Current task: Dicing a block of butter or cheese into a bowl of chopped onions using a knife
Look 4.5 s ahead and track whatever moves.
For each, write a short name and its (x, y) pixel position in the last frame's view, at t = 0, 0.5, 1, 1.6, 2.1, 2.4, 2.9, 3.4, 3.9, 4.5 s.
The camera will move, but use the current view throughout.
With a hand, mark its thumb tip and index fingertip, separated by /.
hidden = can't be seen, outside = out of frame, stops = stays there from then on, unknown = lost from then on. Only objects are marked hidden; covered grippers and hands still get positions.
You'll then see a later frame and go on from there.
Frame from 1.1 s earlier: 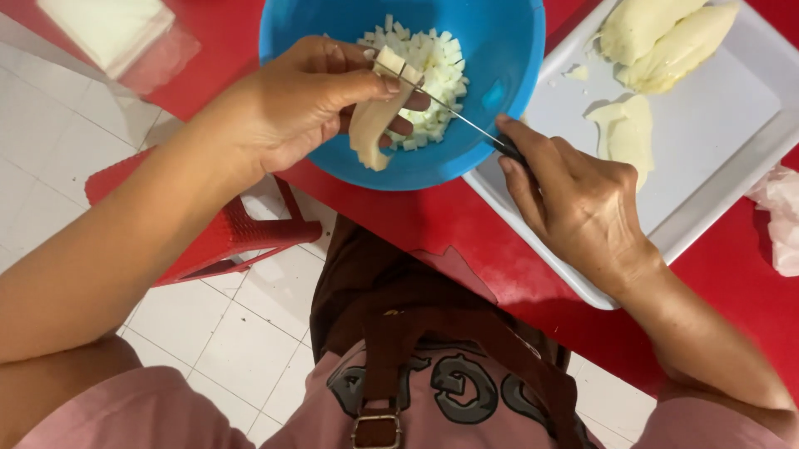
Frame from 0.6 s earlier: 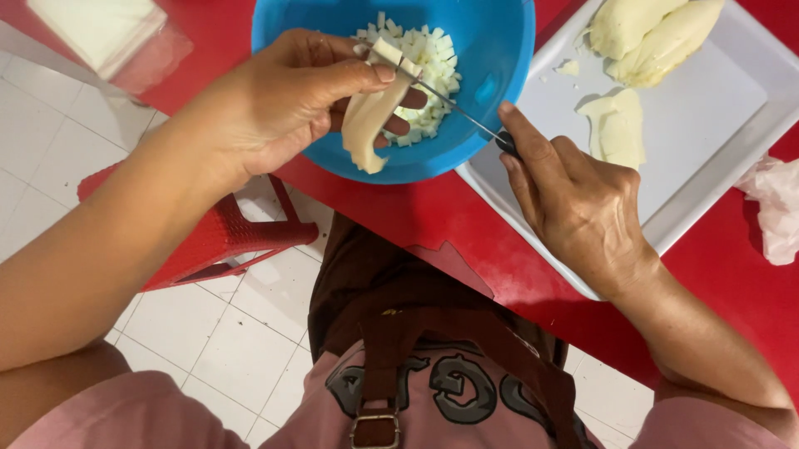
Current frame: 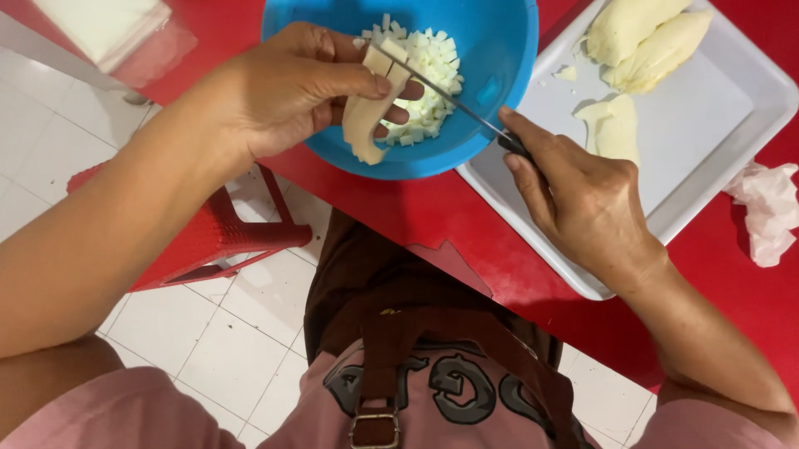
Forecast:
black-handled knife: (481, 121) (473, 120) (470, 117) (471, 119) (468, 117) (469, 118) (479, 92) (459, 33) (428, 22) (387, 53)
pale strip of cheese: (371, 101) (369, 101) (373, 95) (376, 98) (376, 91) (376, 95) (376, 99) (388, 108) (374, 118) (386, 131)
left hand: (391, 91)/(413, 76) (393, 89)/(413, 74) (385, 84)/(408, 73) (392, 81)/(415, 68) (375, 77)/(385, 71) (382, 74)/(404, 72) (376, 61)/(377, 68) outside/(415, 38) outside/(428, 52) outside/(441, 61)
right hand: (512, 161)/(511, 115) (505, 161)/(504, 114) (507, 165)/(503, 119) (503, 167)/(500, 116) (506, 165)/(500, 116) (503, 166)/(499, 117) (520, 146)/(507, 104) (435, 99)/(462, 62) (418, 78)/(425, 64) (404, 141)/(401, 102)

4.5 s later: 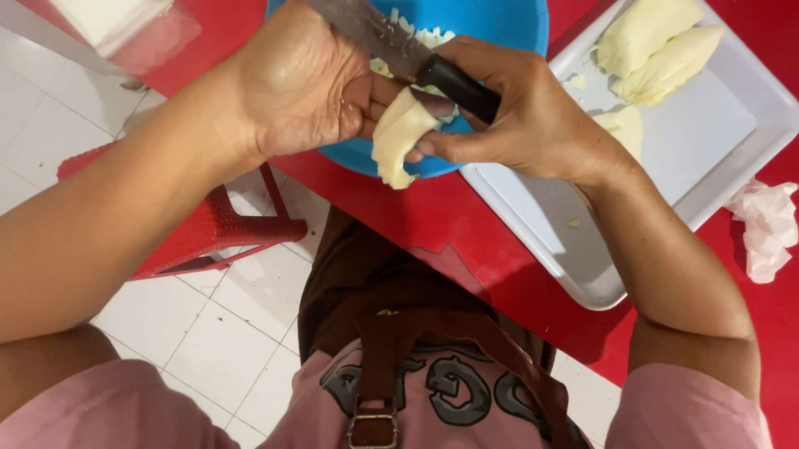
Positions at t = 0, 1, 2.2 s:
black-handled knife: (406, 55) (445, 24) (435, 7)
pale strip of cheese: (399, 135) (408, 106) (426, 96)
left hand: outside/(459, 66) (402, 65)/(429, 51) (428, 98)/(438, 24)
right hand: (418, 145)/(417, 106) (431, 74)/(445, 88) (426, 70)/(426, 64)

